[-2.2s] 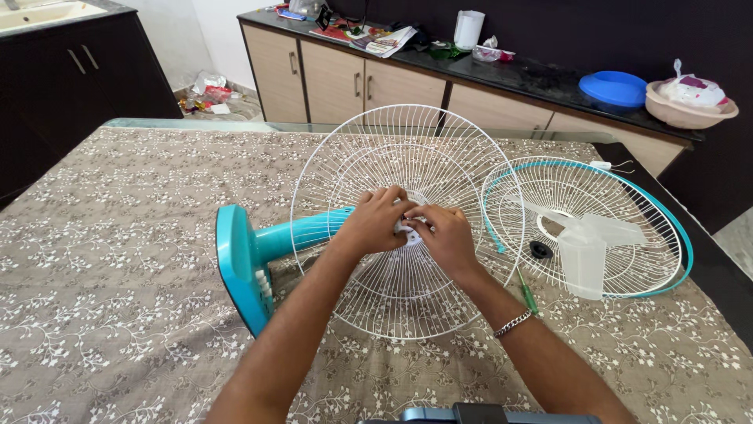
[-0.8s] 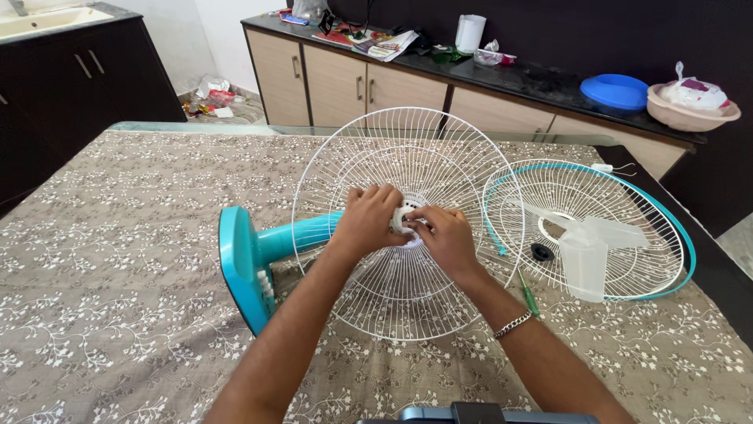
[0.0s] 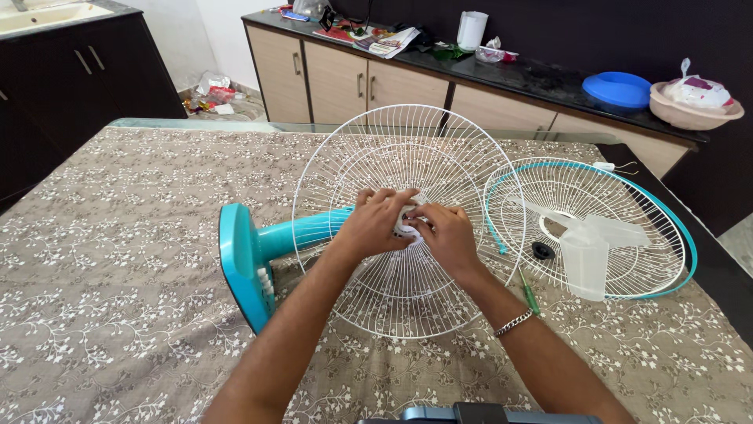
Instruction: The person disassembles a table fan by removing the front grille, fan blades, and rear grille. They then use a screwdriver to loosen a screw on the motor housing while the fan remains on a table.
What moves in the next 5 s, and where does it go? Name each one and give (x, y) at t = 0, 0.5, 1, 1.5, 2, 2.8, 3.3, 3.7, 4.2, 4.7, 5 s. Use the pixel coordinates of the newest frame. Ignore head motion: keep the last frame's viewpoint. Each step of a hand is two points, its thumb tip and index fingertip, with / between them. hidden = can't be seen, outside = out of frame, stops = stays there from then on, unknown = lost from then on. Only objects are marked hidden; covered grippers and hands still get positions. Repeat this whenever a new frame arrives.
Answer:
white plastic lock nut: (405, 224) (405, 218) (404, 220) (405, 221) (403, 217) (408, 224) (529, 200) (540, 255) stops
left hand: (414, 245)/(411, 193) (408, 242)/(413, 190) (405, 244)/(407, 194) (412, 247)/(404, 197) (409, 241)/(408, 185) (400, 229)/(409, 215) (411, 229)/(415, 224) (413, 228)/(416, 223) (412, 225)/(413, 219) (414, 221)/(413, 217) (411, 233)/(416, 230)
right hand: (411, 223)/(413, 218) (411, 222)/(413, 217) (411, 223)/(412, 217) (412, 224)/(414, 218) (410, 223)/(413, 215) (409, 224)/(412, 215) (537, 199)/(536, 193) (538, 258)/(544, 251) (506, 253)/(501, 249) (515, 254)/(505, 247) (521, 259)/(510, 247)

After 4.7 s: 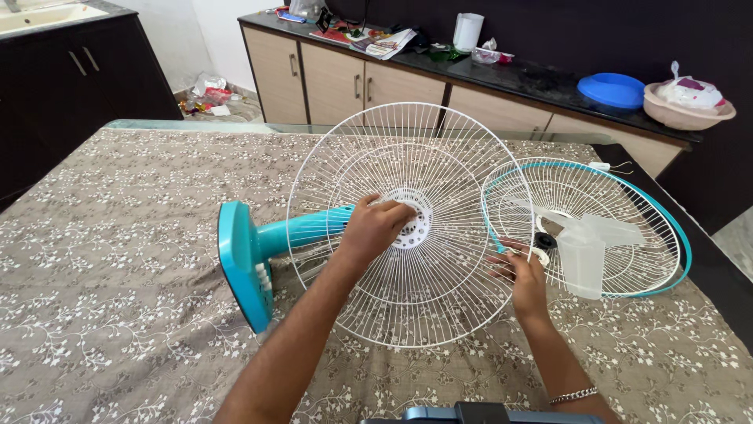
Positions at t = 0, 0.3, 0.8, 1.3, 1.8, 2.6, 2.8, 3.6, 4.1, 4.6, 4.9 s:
white wire rear fan grille: (407, 221) (409, 226) (415, 237) (412, 248) (426, 228) (577, 195) (580, 204) (567, 215) stops
teal fan stand with white motor: (312, 228) (312, 228) (314, 233) (313, 239) (315, 247) stops
left hand: (412, 221)/(412, 217) (410, 233)/(415, 229) (411, 246)/(417, 243) (410, 255)/(416, 251) (409, 231)/(412, 221) (354, 223)/(350, 217) (354, 224)/(350, 223) (356, 227)/(351, 223) (391, 272)/(396, 261) (413, 289)/(420, 283) (413, 288)/(418, 282)
right hand: (513, 253)/(503, 246) (520, 258)/(508, 246) (533, 266)/(520, 256) (535, 267)/(521, 258) (548, 257)/(531, 252) (632, 251)/(627, 251) (637, 259)/(628, 259) (628, 253)/(650, 259) (517, 297)/(531, 291) (536, 291)/(534, 292) (518, 288)/(528, 280)

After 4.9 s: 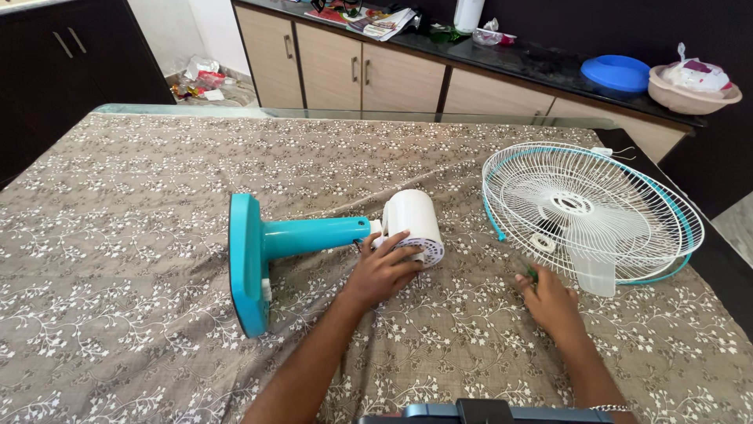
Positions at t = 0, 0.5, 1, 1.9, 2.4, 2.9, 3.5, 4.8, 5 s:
green-handled screwdriver: (532, 274) (525, 274) (502, 273) (445, 231) (449, 228) (449, 242) (472, 227) (453, 224) (454, 223)
left hand: (415, 277)/(419, 270) (416, 278)/(418, 270) (416, 278)/(420, 271) (408, 238)/(413, 228) (406, 229)/(410, 218) (410, 277)/(416, 204) (404, 268)/(409, 193) (400, 259)/(404, 189) (402, 258)/(408, 190)
right hand: (520, 276)/(530, 269) (510, 279)/(529, 274) (488, 276)/(503, 272) (422, 259)/(442, 207) (409, 251)/(437, 214) (413, 265)/(441, 217) (465, 234)/(461, 226) (444, 226)/(456, 218) (443, 225)/(459, 216)

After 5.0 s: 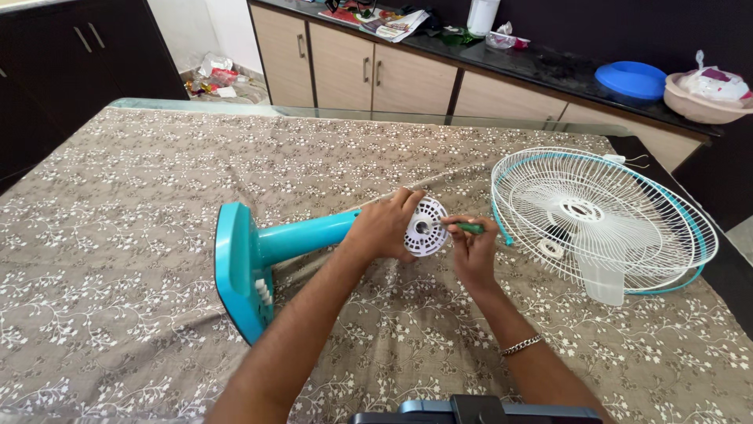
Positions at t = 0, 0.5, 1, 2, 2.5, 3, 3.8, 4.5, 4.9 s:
green-handled screwdriver: (464, 227) (462, 228) (462, 227) (444, 222) (441, 220) (441, 216) (444, 216) (441, 216) (448, 219)
right hand: (453, 228)/(469, 220) (450, 229)/(467, 223) (451, 228)/(468, 221) (439, 225)/(445, 211) stops

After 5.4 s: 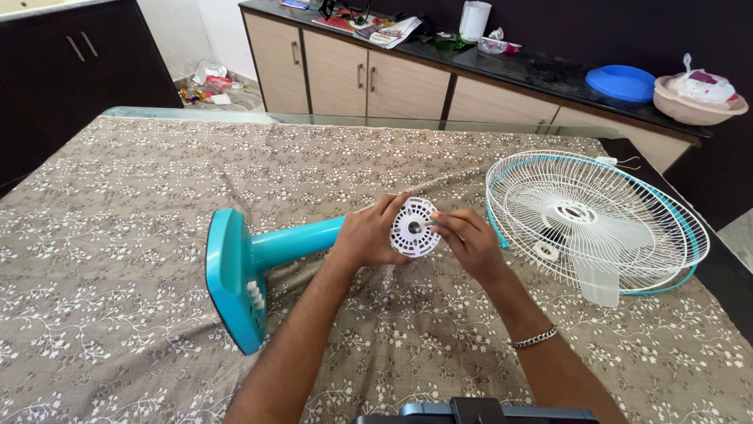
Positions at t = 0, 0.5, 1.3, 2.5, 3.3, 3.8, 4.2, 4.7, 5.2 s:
green-handled screwdriver: (435, 224) (437, 221) (436, 223) (453, 217) (444, 228) (439, 224) (432, 224) (475, 208) (467, 221)
right hand: (435, 232)/(434, 216) (436, 230)/(435, 216) (438, 233)/(437, 219) (452, 222)/(450, 204) (425, 235)/(434, 230) (428, 231)/(433, 226) (436, 229)/(435, 219) (466, 208)/(461, 209) (461, 220)/(461, 218)

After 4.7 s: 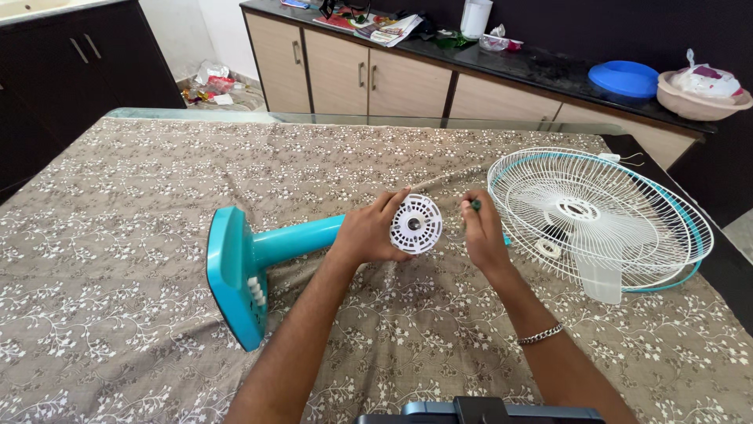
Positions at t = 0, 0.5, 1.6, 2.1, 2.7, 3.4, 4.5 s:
green-handled screwdriver: (474, 205) (466, 218) (446, 219) (435, 219) (437, 220) (442, 221) (461, 209)
right hand: (465, 205)/(460, 206) (460, 217)/(460, 215) (433, 224)/(437, 206) (432, 221)/(431, 206) (436, 226)/(439, 212) (439, 228)/(441, 214) (463, 211)/(468, 192)

